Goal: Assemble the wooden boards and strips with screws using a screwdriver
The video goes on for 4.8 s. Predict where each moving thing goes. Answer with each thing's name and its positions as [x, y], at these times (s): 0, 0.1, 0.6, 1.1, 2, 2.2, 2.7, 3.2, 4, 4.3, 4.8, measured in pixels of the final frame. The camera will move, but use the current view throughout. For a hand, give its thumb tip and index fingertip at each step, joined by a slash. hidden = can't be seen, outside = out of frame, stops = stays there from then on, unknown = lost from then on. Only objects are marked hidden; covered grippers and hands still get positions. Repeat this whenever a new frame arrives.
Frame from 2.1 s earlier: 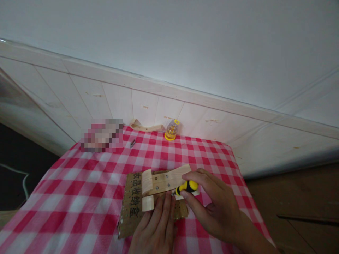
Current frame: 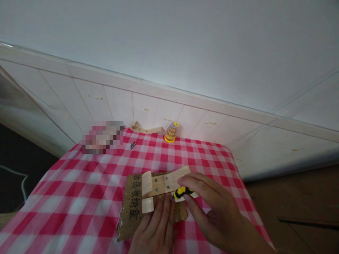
right hand: [193, 195]/[179, 182] [193, 196]/[181, 184] [187, 196]/[181, 191] [186, 194]/[178, 193] [188, 193]/[179, 188] [184, 191]/[178, 185] [190, 196]/[177, 181] [184, 191]/[177, 183] [188, 191]/[181, 184] [187, 193]/[178, 181] [187, 190]/[182, 179]

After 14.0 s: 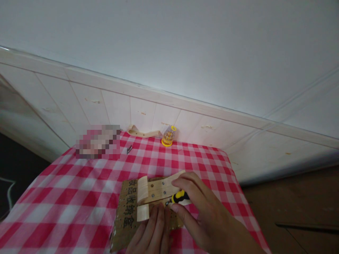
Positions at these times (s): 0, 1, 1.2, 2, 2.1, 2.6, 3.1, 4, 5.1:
yellow and black screwdriver: [179, 197] [180, 195] [181, 196] [180, 197] [180, 197] [181, 196] [181, 198] [214, 153] [201, 168]
left hand: [166, 230]/[168, 212] [165, 230]/[168, 212] [165, 230]/[168, 211] [164, 231]/[171, 211] [164, 230]/[170, 211] [165, 232]/[172, 212] [165, 230]/[169, 211] outside/[162, 238] [128, 150]/[126, 153]
right hand: [180, 203]/[170, 189] [179, 200]/[169, 186] [183, 201]/[172, 184] [181, 202]/[171, 189] [183, 202]/[171, 189] [184, 201]/[172, 187] [183, 203]/[172, 191] [214, 147]/[216, 151] [200, 157]/[200, 165]

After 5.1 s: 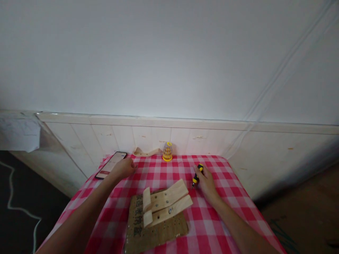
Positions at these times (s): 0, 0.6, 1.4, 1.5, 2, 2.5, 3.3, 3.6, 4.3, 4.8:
yellow and black screwdriver: [197, 176] [196, 177] [203, 172] [209, 174] [192, 185] [205, 217] [175, 224] [177, 225] [180, 227] [177, 228]
wooden board and strip assembly: [166, 202] [166, 202] [166, 202] [166, 202] [168, 201] [171, 230] [165, 244] [165, 244] [166, 231] [166, 232]
brown printed cardboard sheet: [155, 223] [155, 223] [155, 223] [155, 223] [155, 221] [157, 220] [158, 211] stops
small metal screw: hidden [136, 168] [130, 183] hidden hidden hidden hidden hidden [169, 213] [165, 213]
left hand: [134, 169]/[133, 172] [133, 171]/[130, 175] [130, 184]/[131, 188] [128, 204]/[127, 211] [123, 225]/[125, 235] [142, 182]/[140, 189] [158, 231]/[161, 233] [159, 227]/[163, 228] [149, 222]/[155, 218] [148, 227]/[156, 217]
right hand: [194, 165]/[197, 173] [194, 165]/[197, 173] [200, 160]/[203, 167] [200, 163]/[203, 168] [181, 175]/[183, 181] [190, 204]/[187, 220] [162, 226]/[158, 224] [165, 224]/[161, 225] [183, 216]/[169, 212] [173, 217]/[166, 213]

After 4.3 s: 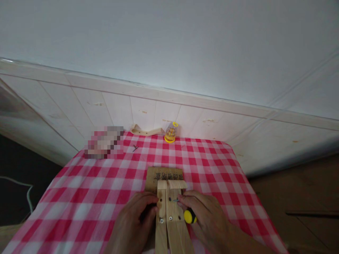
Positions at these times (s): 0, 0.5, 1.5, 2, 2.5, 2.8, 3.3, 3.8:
yellow and black screwdriver: [190, 216] [186, 217] [190, 221] [186, 218] [171, 217] [166, 218] stops
small metal screw: [177, 200] [172, 200] [176, 200] [173, 198] [162, 197] [159, 197] [158, 197] hidden
left hand: [152, 206]/[159, 202] [151, 211]/[159, 201] [154, 211]/[161, 196] [152, 209]/[160, 195] [152, 210]/[161, 196] [152, 210]/[162, 196] [152, 210]/[164, 194] [152, 210]/[164, 193]
right hand: [193, 205]/[177, 199] [182, 205]/[173, 200] [188, 211]/[179, 202] [187, 209]/[176, 199] [175, 207]/[163, 197] [171, 210]/[160, 198] [168, 210]/[158, 198] [169, 209]/[157, 200]

